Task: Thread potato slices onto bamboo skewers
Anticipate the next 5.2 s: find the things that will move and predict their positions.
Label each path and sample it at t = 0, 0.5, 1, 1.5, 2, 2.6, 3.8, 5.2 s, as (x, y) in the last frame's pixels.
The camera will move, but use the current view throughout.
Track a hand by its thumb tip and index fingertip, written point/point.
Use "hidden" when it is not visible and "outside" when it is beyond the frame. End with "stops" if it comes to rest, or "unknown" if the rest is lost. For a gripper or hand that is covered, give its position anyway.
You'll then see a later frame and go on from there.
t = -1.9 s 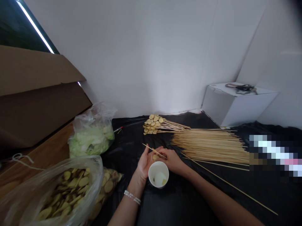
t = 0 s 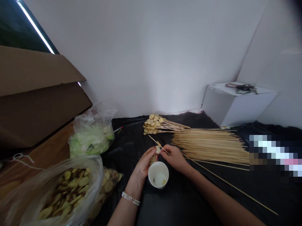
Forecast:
bamboo skewer with potato slice: (160, 146) (163, 144) (161, 150) stops
half-round potato slice: (157, 150) (151, 147) (144, 143) (145, 144) stops
round potato slice: (153, 159) (147, 159) (144, 158) (145, 158) (144, 158) hidden (144, 158) hidden
left hand: (156, 149)/(155, 148) (150, 147)/(150, 146) (144, 146)/(145, 144) (145, 146)/(145, 144) (146, 146)/(145, 144) (148, 146)/(147, 145) (146, 145)/(145, 144) (149, 145)/(148, 146)
right hand: (162, 151)/(161, 155) (166, 147)/(163, 150) (165, 153)/(163, 157) (166, 152)/(164, 157) (165, 154)/(165, 158) (166, 154)/(167, 158) (165, 153)/(166, 161) (167, 152)/(166, 157)

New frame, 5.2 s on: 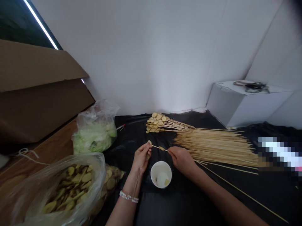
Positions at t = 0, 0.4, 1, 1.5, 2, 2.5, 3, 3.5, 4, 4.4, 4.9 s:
half-round potato slice: (150, 143) (151, 143) (152, 144) (150, 143) (151, 144) (154, 146) (156, 143) stops
left hand: (151, 144)/(150, 144) (152, 144)/(151, 144) (153, 144)/(152, 145) (151, 144)/(151, 144) (153, 144)/(152, 145) (156, 147)/(156, 148) (152, 143)/(154, 145) (146, 151)/(149, 138) (151, 148)/(151, 139) (148, 144)/(151, 140) (153, 151)/(154, 141)

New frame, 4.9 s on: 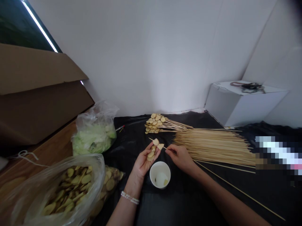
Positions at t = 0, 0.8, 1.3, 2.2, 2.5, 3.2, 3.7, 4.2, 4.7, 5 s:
half-round potato slice: (156, 142) (156, 142) (155, 143) (154, 148) (154, 148) (154, 149) (155, 148) (155, 149) (156, 147) (153, 147)
small potato slice: (153, 148) (154, 148) (149, 144) (146, 143) (146, 143) (147, 143) (148, 143) (149, 143) (149, 142) (147, 142)
left hand: (153, 152)/(153, 142) (153, 148)/(154, 145) (149, 146)/(150, 145) (145, 144)/(145, 143) (146, 145)/(145, 143) (147, 145)/(146, 145) (149, 145)/(148, 145) (150, 145)/(149, 145) (149, 144)/(149, 144) (147, 144)/(146, 144)

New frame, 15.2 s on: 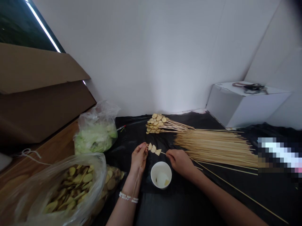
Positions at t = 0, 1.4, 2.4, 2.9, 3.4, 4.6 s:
bamboo skewer with potato slice: (163, 153) (164, 154) (162, 152) (165, 146) (177, 131) (174, 122)
half-round potato slice: (153, 149) (154, 149) (153, 147) (154, 141) (169, 124) hidden
small potato slice: (150, 147) (151, 147) (149, 145) (150, 138) (167, 121) hidden
round potato slice: (146, 146) (147, 146) (146, 144) (147, 137) (164, 119) hidden
left hand: (147, 145)/(145, 144) (149, 145)/(148, 144) (150, 144)/(150, 145) (149, 144)/(147, 142) (163, 152)/(163, 152) (160, 151)/(161, 150)
right hand: (168, 155)/(167, 159) (168, 155)/(168, 160) (167, 154)/(166, 158) (171, 149)/(170, 152) (180, 137)/(178, 137) (180, 121)/(178, 122)

